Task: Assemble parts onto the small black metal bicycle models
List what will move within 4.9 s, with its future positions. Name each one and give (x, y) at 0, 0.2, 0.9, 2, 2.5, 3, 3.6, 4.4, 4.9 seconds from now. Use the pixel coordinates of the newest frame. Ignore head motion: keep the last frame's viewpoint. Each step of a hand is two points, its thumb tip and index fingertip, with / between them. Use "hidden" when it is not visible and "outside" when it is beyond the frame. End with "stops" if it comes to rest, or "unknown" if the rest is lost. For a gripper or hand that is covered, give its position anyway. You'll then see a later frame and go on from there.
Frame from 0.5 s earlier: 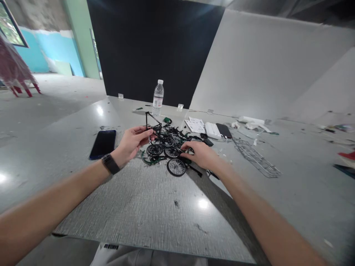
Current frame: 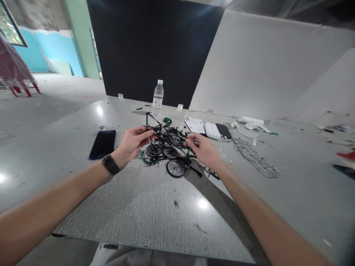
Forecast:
black model bicycle frame: (153, 126) (153, 126) (161, 131) (161, 133) (161, 133) (161, 133) (161, 133) (161, 134) (157, 131)
small black bicycle frame piece: (187, 137) (186, 134) (177, 138) (173, 140) (173, 139) (173, 140) (173, 140) (173, 140) (185, 132)
left hand: (153, 131)/(152, 131) (155, 132)/(153, 131) (165, 139)/(159, 138) (164, 139)/(160, 140) (165, 139)/(160, 140) (165, 140)/(160, 140) (165, 139)/(161, 141) (166, 141)/(159, 143) (161, 137)/(158, 137)
right hand: (186, 139)/(185, 141) (185, 135)/(184, 139) (177, 139)/(177, 142) (173, 140)/(173, 143) (173, 140)/(174, 144) (173, 141)/(174, 144) (173, 141)/(174, 144) (172, 141)/(173, 146) (184, 133)/(183, 138)

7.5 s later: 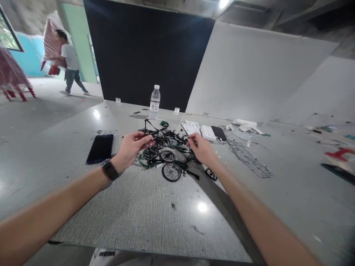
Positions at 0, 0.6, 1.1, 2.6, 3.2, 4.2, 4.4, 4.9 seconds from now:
black model bicycle frame: (150, 132) (144, 125) (144, 125) (147, 128) (154, 133) (152, 133) (148, 131) (148, 130)
thin black bicycle frame half: hidden hidden (169, 140) (187, 136) (185, 141) stops
left hand: (153, 136)/(152, 136) (147, 130)/(146, 130) (146, 129)/(145, 130) (150, 133)/(148, 134) (158, 140)/(156, 141) (155, 138)/(153, 138) (151, 135)/(149, 134) (150, 135)/(149, 135)
right hand: (189, 140)/(188, 141) (173, 137)/(172, 145) (171, 132)/(169, 141) (174, 139)/(189, 137) (169, 143)/(185, 142) (169, 143)/(186, 142) (170, 143)/(186, 142) (172, 145)/(185, 144)

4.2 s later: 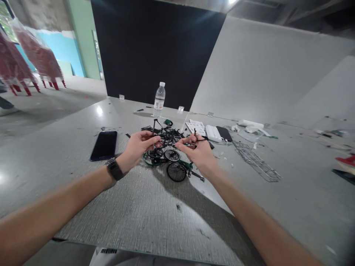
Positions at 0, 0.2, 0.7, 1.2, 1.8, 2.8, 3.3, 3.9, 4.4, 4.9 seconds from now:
black model bicycle frame: (158, 132) (154, 129) (153, 129) (154, 129) (154, 129) (154, 130) (159, 131) (152, 128) (154, 129) (155, 130)
thin black bicycle frame half: (194, 140) (193, 140) (191, 139) (183, 149) (185, 150) (188, 150) (192, 146) (198, 140) (197, 143) (195, 141)
left hand: (161, 137)/(159, 137) (156, 133)/(154, 133) (156, 133)/(154, 133) (157, 133)/(154, 133) (157, 134)/(155, 134) (157, 134)/(155, 134) (162, 138)/(160, 138) (154, 133)/(153, 132) (156, 134)/(155, 133) (157, 135)/(155, 134)
right hand: (176, 142)/(193, 142) (177, 142)/(193, 142) (178, 144)/(192, 144) (178, 155)/(184, 152) (181, 159)/(187, 154) (176, 154)/(189, 154) (177, 150)/(194, 151) (180, 144)/(196, 144) (192, 133)/(195, 144) (205, 122)/(192, 140)

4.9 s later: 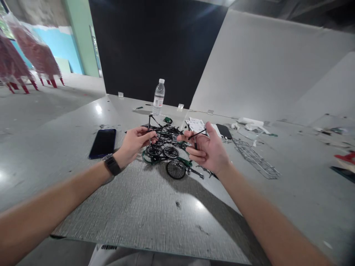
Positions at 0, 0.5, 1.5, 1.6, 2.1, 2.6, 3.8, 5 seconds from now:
black model bicycle frame: (154, 127) (154, 127) (157, 130) (158, 131) (162, 129) (162, 129) (162, 129) (156, 128)
thin black bicycle frame half: (195, 137) (191, 136) (181, 139) (179, 139) (177, 141) (174, 141) (173, 141) (181, 152)
left hand: (156, 132)/(154, 132) (157, 132)/(155, 132) (161, 136)/(158, 136) (162, 137)/(158, 137) (165, 139)/(162, 137) (167, 140)/(163, 136) (166, 139)/(163, 136) (160, 134)/(157, 133)
right hand: (204, 119)/(192, 137) (203, 123)/(178, 136) (176, 137)/(172, 139) (174, 139)/(169, 138) (173, 138)/(174, 145) (171, 140)/(172, 146) (168, 144)/(173, 145) (175, 155)/(178, 156)

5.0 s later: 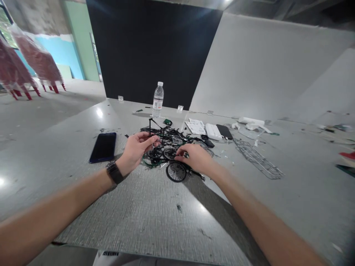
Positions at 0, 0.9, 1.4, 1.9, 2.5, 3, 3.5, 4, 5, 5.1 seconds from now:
black model bicycle frame: (155, 131) (154, 131) (160, 136) (161, 138) (158, 137) (156, 135) (156, 135) (156, 135) (161, 136) (161, 136)
thin black bicycle frame half: (181, 154) (182, 148) (177, 148) (172, 148) (171, 147) (180, 150) (182, 153) (184, 148) (173, 143) (174, 143)
left hand: (159, 137)/(156, 136) (157, 136)/(155, 137) (163, 142)/(161, 142) (164, 144)/(160, 145) (161, 142)/(157, 142) (158, 140)/(155, 139) (159, 140)/(155, 139) (159, 140)/(155, 140) (163, 142)/(160, 142) (163, 143)/(161, 141)
right hand: (175, 157)/(178, 158) (178, 151)/(175, 150) (174, 149)/(174, 153) (173, 149)/(173, 150) (171, 149)/(173, 146) (180, 152)/(177, 151) (180, 155)/(177, 155) (179, 148)/(180, 152) (173, 144)/(174, 141) (171, 145)/(176, 139)

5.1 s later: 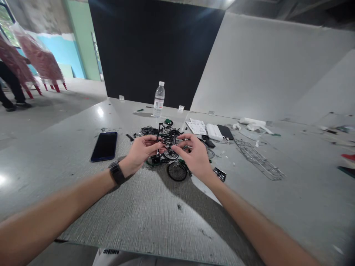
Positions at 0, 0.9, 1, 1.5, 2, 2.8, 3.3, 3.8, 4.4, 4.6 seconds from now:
thin black bicycle frame half: (175, 143) (173, 144) (173, 144) (172, 144) (171, 144) (183, 144) (185, 152) (184, 155) stops
right hand: (173, 145)/(177, 139) (169, 147)/(175, 144) (169, 147)/(175, 145) (168, 147)/(174, 146) (168, 147)/(174, 147) (183, 143)/(183, 148) (187, 153)/(182, 155) (186, 156)/(180, 158) stops

